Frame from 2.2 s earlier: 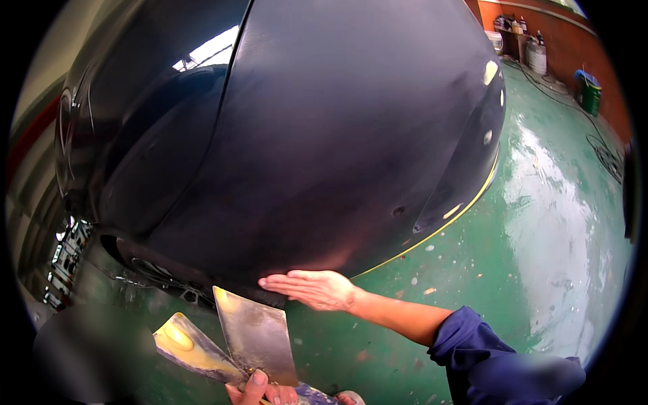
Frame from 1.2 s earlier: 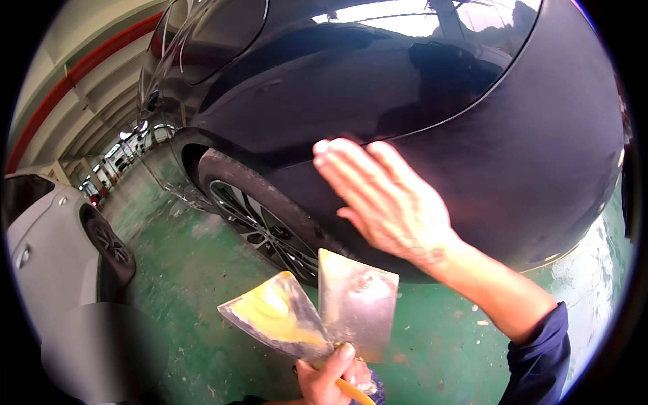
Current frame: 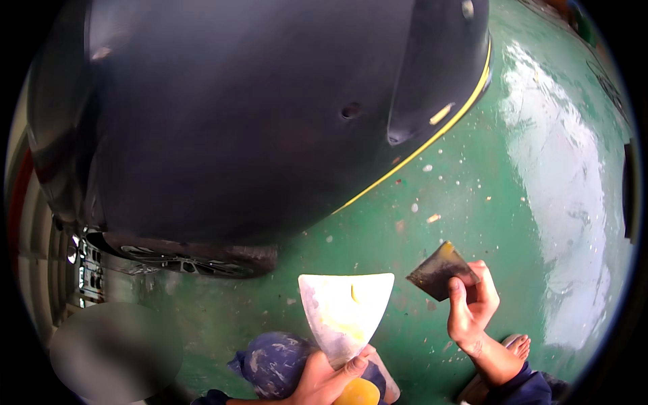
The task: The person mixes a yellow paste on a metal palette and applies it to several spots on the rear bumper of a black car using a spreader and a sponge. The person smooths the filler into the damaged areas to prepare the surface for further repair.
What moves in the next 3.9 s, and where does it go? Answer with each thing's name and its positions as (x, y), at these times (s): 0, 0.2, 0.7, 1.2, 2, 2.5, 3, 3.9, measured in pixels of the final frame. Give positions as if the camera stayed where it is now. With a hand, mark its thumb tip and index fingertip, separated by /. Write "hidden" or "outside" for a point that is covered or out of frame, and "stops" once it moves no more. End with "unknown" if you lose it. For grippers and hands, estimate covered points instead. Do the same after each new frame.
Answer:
yellow-handled metal putty knife: (345, 316) (349, 311) (342, 321) (366, 337) (327, 305) (363, 344) (359, 294) (305, 302)
rectangular metal spreader: (442, 272) (442, 292) (412, 300) (444, 292) (417, 331) (432, 313) (500, 246) (449, 255)
left hand: (365, 368)/(371, 363) (378, 383)/(375, 374) (372, 379)/(370, 366) (379, 377)/(386, 368) (367, 358)/(364, 344) (400, 396)/(407, 376) (404, 367)/(399, 340) (436, 328)/(450, 376)
right hand: (456, 282)/(459, 274) (440, 318)/(442, 296) (420, 335)/(411, 308) (485, 299)/(461, 278) (403, 384)/(397, 358) (448, 309)/(430, 301) (501, 269)/(509, 255) (526, 73)/(513, 43)

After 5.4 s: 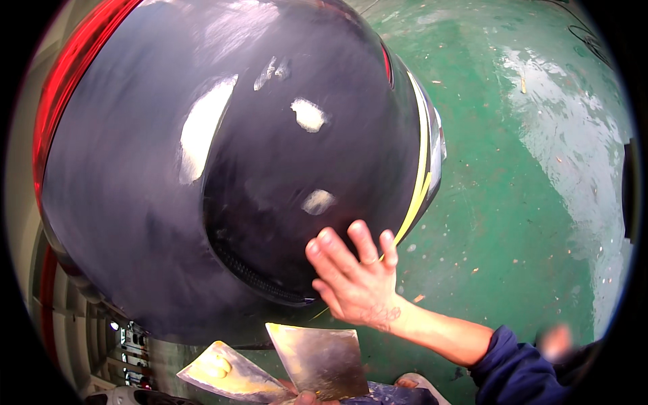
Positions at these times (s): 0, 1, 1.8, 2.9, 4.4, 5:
yellow-handled metal putty knife: (231, 375) (331, 350) (270, 361) (263, 358) stops
rectangular metal spreader: (320, 360) (408, 342) (384, 229) (343, 238) (378, 217) (370, 220)
left hand: (303, 396)/outside (319, 392)/(320, 404) (318, 388)/(315, 395) (315, 391)/(313, 387) (316, 391)/(322, 390) (316, 390)/(319, 401)
right hand: (317, 286)/(314, 244) (388, 373)/(382, 371) (388, 256)/(384, 226) (336, 263)/(333, 238) (372, 255)/(371, 222) (363, 253)/(364, 221)

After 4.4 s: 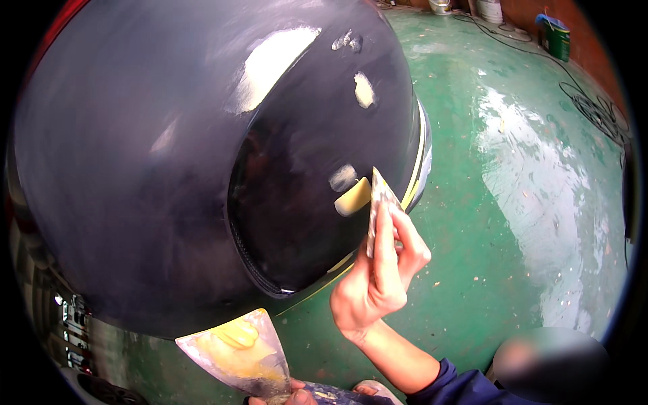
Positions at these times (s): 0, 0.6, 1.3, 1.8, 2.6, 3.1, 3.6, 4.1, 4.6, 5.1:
yellow-handled metal putty knife: (240, 354) (239, 353) (241, 352) (240, 350) (264, 351) (234, 372) (238, 371) (312, 377) (293, 360) (264, 368)
rectangular metal spreader: (383, 210) (374, 212) (327, 243) (331, 249) (406, 286) (357, 257) (326, 219) (339, 207) (353, 342) (311, 241)
left hand: (297, 393)/(303, 391) (297, 391)/(301, 403) (300, 394)/(299, 387) (300, 392)/(298, 386) (316, 392)/(320, 395) outside outside/(303, 399) outside outside/(350, 397) outside/(324, 399)
right hand: (367, 248)/(380, 212) (359, 245)/(373, 210) (302, 261)/(305, 239) (316, 274)/(313, 250) (413, 312)/(419, 278) (338, 297)/(317, 304) (323, 250)/(298, 260) (336, 241)/(308, 261) (347, 381)/(327, 388) (318, 291)/(294, 310)

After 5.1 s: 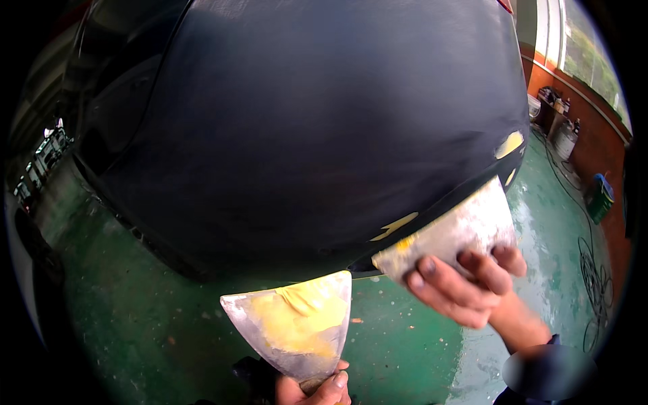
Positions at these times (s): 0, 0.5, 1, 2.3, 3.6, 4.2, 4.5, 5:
yellow-handled metal putty knife: (297, 326) (298, 327) (345, 355) (254, 327) stops
rectangular metal spreader: (453, 238) (470, 209) (443, 346) (416, 234) (389, 261) (429, 224) (397, 259) (393, 248)
left hand: (340, 382)/(344, 372) (340, 390)/(342, 378) (347, 401)/outside (267, 377)/outside stops
right hand: (426, 274)/(412, 280) (443, 237)/(430, 238) (438, 355)/(439, 342) (389, 265)/(380, 237) (364, 279)/(357, 264) (402, 255)/(401, 224) (378, 280)/(373, 257) (366, 266)/(362, 244)

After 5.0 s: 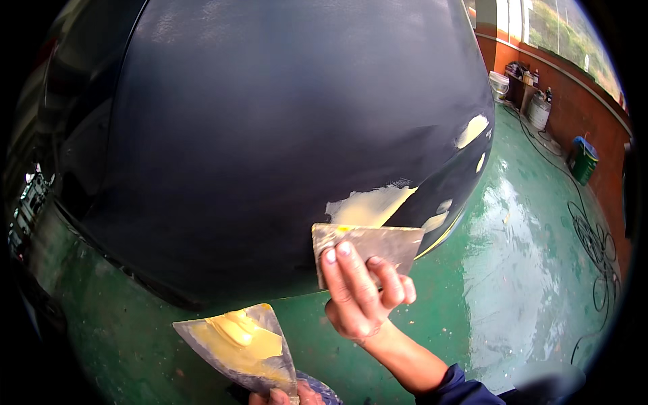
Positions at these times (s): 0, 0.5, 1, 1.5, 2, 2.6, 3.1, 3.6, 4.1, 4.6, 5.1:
yellow-handled metal putty knife: (244, 347) (242, 346) (245, 346) (245, 346) (243, 349) (241, 348) (241, 347) (328, 367) (199, 386) (172, 377) (182, 367)
rectangular metal spreader: (366, 254) (421, 228) (356, 272) (371, 251) (406, 224) (422, 223) (360, 288) (435, 345) (320, 300) (298, 287) (330, 255)
left hand: (267, 397)/outside (262, 395)/outside (267, 397)/outside (267, 397)/outside (263, 397)/outside (266, 396)/outside (265, 398)/outside outside outside outside outside
right hand: (341, 275)/(333, 255) (395, 265)/(392, 238) (338, 291)/(329, 275) (339, 269)/(335, 252) (379, 270)/(373, 237) (396, 267)/(396, 233) (356, 313)/(349, 293) (461, 350)/(461, 335) (350, 294)/(331, 275) (328, 283)/(307, 261) (367, 253)/(339, 228)

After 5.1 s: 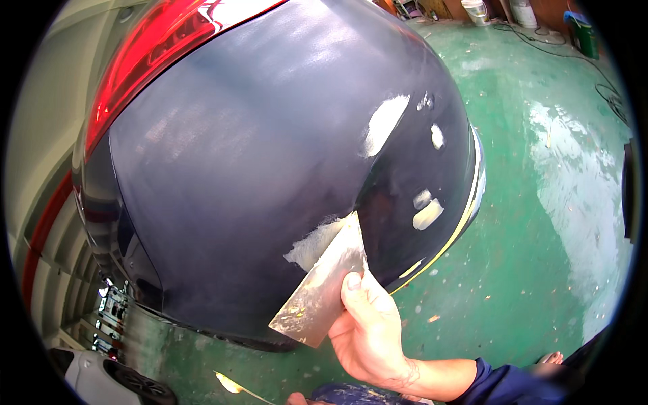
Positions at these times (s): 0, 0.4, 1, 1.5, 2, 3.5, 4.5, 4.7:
yellow-handled metal putty knife: (241, 389) (332, 379) (284, 384) (267, 387) (240, 385) (321, 378) (371, 358) (379, 351)
rectangular metal spreader: (324, 286) (408, 327) (394, 347) (335, 341) outside (410, 326) (463, 313) (465, 322)
left hand: outside outside outside outside outside outside (412, 393)/(414, 387) (420, 388)/(425, 381)
right hand: (353, 275)/(330, 259) (433, 336)/(433, 313) (410, 345)/(402, 341) (359, 336)/(364, 330) (386, 404)/outside (427, 327)/(419, 324) (462, 344)/(455, 346) (453, 362)/(443, 368)

